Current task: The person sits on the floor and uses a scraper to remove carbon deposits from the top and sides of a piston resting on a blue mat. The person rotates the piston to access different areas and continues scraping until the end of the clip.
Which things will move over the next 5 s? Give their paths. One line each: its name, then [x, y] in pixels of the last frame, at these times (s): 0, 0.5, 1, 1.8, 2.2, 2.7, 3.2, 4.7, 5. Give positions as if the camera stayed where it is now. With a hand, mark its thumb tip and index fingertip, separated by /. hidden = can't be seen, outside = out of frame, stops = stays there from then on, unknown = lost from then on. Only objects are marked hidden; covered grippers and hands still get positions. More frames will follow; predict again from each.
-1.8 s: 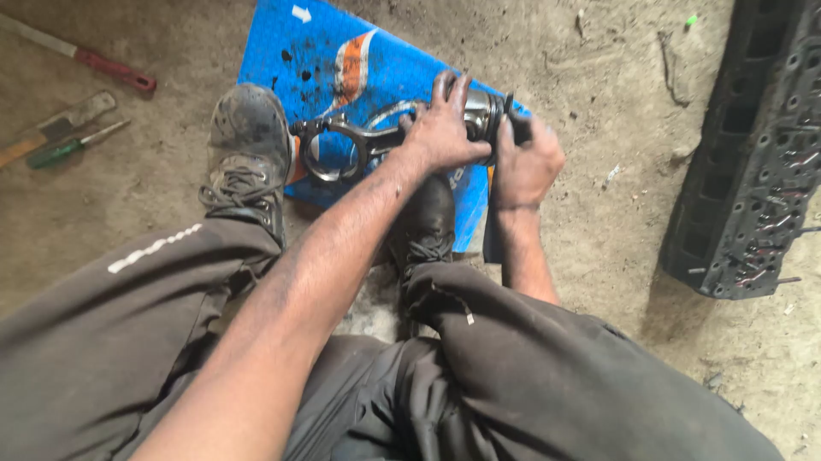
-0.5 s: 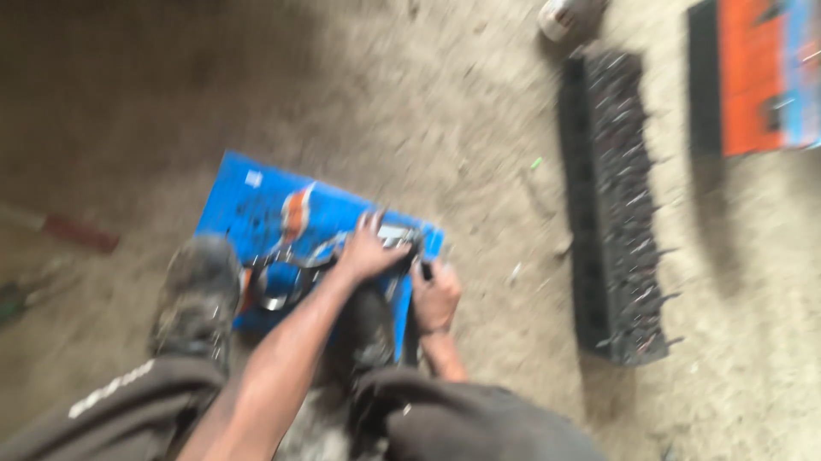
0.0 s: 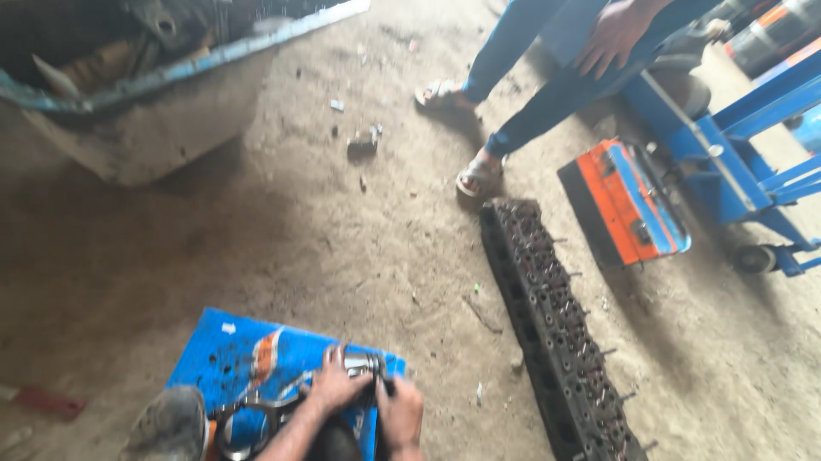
piston with connecting rod: [344, 378] [340, 384] [349, 383] [360, 381] [362, 377] [355, 385] [359, 378] stops
dark metal scraper with flared blade: [384, 412] [402, 455] [459, 458] stops
orange hacksaw blade with black grip: hidden [386, 418] [397, 436] [405, 399] [400, 376] [403, 384] [399, 392] [406, 393] [405, 394]
left hand: [371, 374]/[340, 337] [369, 375]/[339, 339] [370, 386]/[346, 346] [367, 412]/[351, 355] [376, 404]/[352, 341] [347, 421]/[324, 395] [358, 399]/[342, 350] [373, 408]/[362, 358] [373, 406]/[363, 356]
right hand: [379, 379]/[386, 376] [404, 428]/[405, 417] [394, 455]/[404, 439] [402, 407]/[410, 391] [388, 384]/[394, 379] [394, 394]/[393, 385] [389, 403]/[392, 389] [410, 405]/[412, 396] [406, 406]/[412, 395]

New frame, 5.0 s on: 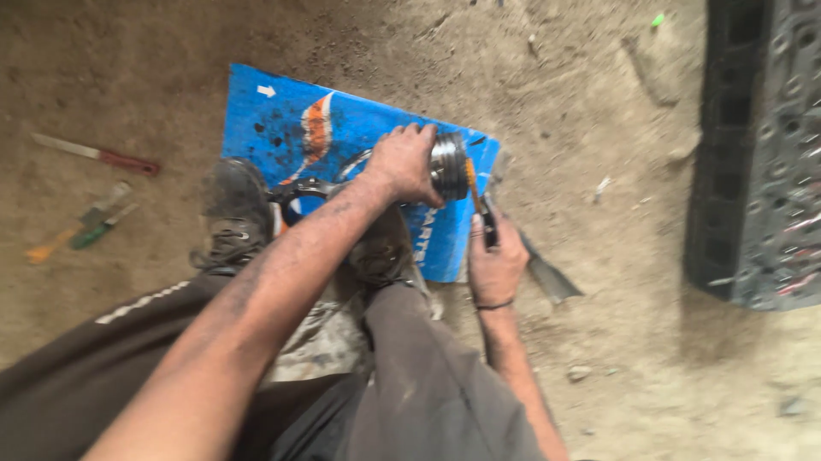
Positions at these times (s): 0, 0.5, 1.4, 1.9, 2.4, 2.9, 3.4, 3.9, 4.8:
orange hacksaw blade with black grip: [480, 202] [466, 210] [462, 196] [461, 200] [458, 175] [451, 175] [456, 163] [462, 185] [460, 190]
right hand: [478, 219]/[490, 204] [464, 236]/[470, 218] [456, 213]/[460, 186] [451, 219]/[457, 183] [451, 217]/[458, 177] [452, 217]/[458, 182] [456, 213]/[467, 174] [459, 223]/[467, 181] [451, 216]/[459, 173]

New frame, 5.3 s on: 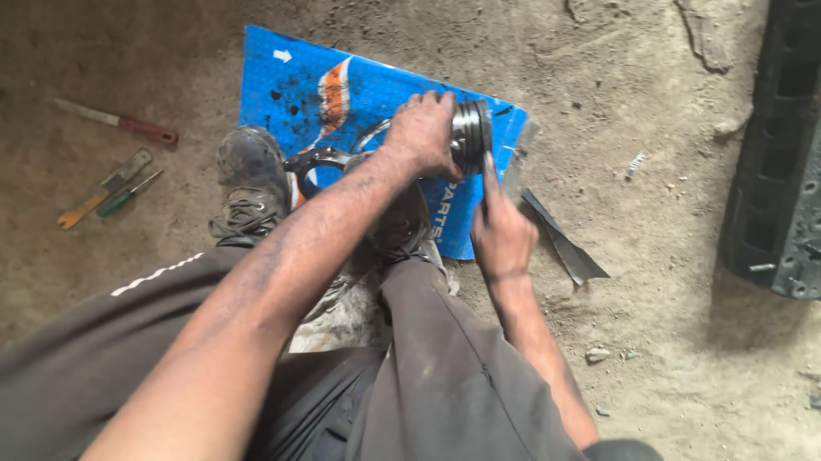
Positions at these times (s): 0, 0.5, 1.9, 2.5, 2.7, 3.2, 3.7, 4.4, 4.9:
orange hacksaw blade with black grip: [486, 154] [476, 130] [483, 131] [493, 172] [482, 126] [483, 138] [487, 151] [481, 123] [487, 132]
right hand: [478, 196]/[485, 153] [475, 175]/[483, 133] [485, 187]/[490, 144] [485, 200]/[493, 155] [482, 184]/[487, 141] [487, 187]/[492, 135] [485, 193]/[487, 144] [480, 175]/[485, 128] [486, 195]/[492, 146]

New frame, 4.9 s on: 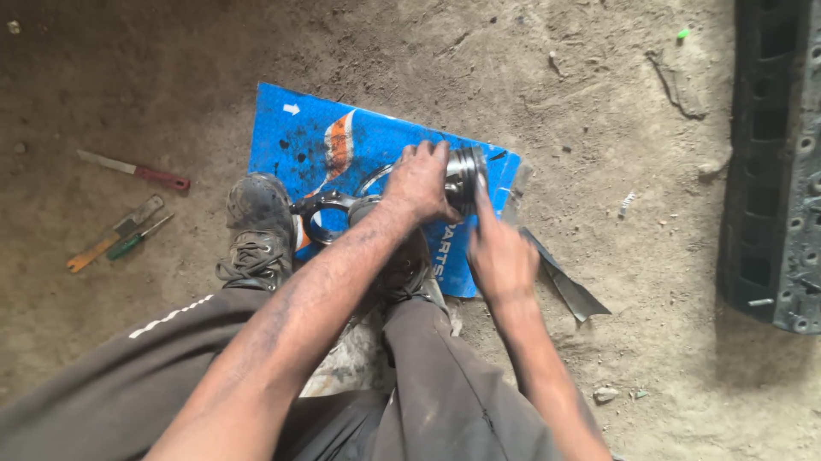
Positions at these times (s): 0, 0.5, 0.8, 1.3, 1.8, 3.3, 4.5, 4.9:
dark metal scraper with flared blade: [566, 280] [566, 280] [566, 280] [566, 280] [566, 280] [528, 249] [463, 263] [461, 261]
orange hacksaw blade with black grip: [478, 177] [485, 210] [474, 165] [480, 184] [486, 203] [461, 258] stops
left hand: [457, 221]/[445, 145] [458, 222]/[443, 146] [454, 220]/[440, 143] [455, 221]/[437, 144] [454, 222]/[434, 144] [457, 224]/[437, 146] [472, 200]/[443, 148] [470, 197]/[443, 148]
right hand: [480, 234]/[484, 188] [477, 247]/[485, 199] [474, 212]/[478, 174] [475, 227]/[477, 181] [479, 244]/[483, 195] [517, 247]/[532, 231] [471, 210]/[481, 205] [468, 211]/[479, 200]

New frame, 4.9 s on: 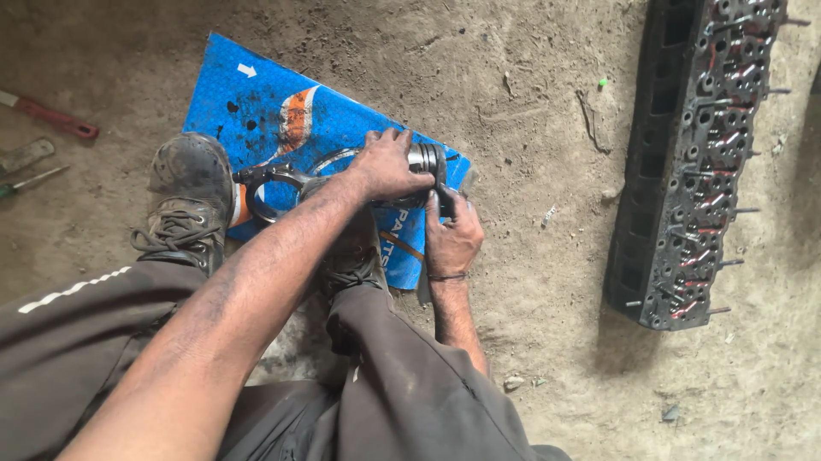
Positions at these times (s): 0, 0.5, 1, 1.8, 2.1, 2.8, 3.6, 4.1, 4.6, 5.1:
dark metal scraper with flared blade: [434, 237] [447, 236] [448, 220] [469, 204] [458, 221] [462, 210] [461, 180] [501, 257] [527, 278] [527, 278]
orange hacksaw blade with black grip: [404, 246] [404, 246] [404, 246] [404, 246] [404, 246] [404, 246] [404, 246] [404, 246] [410, 247] [450, 209]
left hand: [432, 183]/[406, 133] [431, 181]/[405, 127] [432, 180]/[406, 127] [414, 175]/[409, 138] [419, 187]/[408, 123] [402, 211]/[413, 128] [404, 212]/[410, 121] [406, 214]/[410, 122] stops
right hand: [434, 194]/[444, 185] [439, 192]/[449, 183] [441, 177]/[449, 176] [448, 158]/[459, 153] [449, 184]/[461, 189] [438, 167]/[446, 161] [440, 143]/[444, 135] [472, 256]/[478, 249] [422, 257]/[428, 245] [456, 229]/[462, 212]

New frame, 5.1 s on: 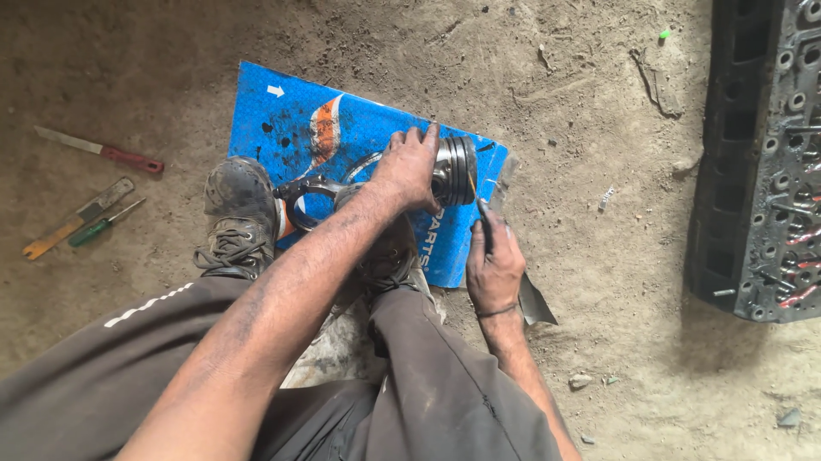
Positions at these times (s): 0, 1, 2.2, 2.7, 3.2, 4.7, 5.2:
orange hacksaw blade with black grip: [480, 205] [471, 211] [475, 179] [477, 170] [477, 173] [474, 222] [467, 220]
left hand: [434, 216]/[431, 121] [434, 215]/[431, 120] [437, 212]/[430, 119] [436, 214]/[428, 121] [437, 210]/[429, 124] [443, 224]/[438, 150] [445, 222]/[439, 146]
right hand: [480, 228]/[485, 209] [464, 241]/[473, 212] [465, 211]/[475, 185] [469, 205]/[477, 176] [467, 201]/[476, 172] [472, 232]/[478, 206] [472, 234]/[481, 200]

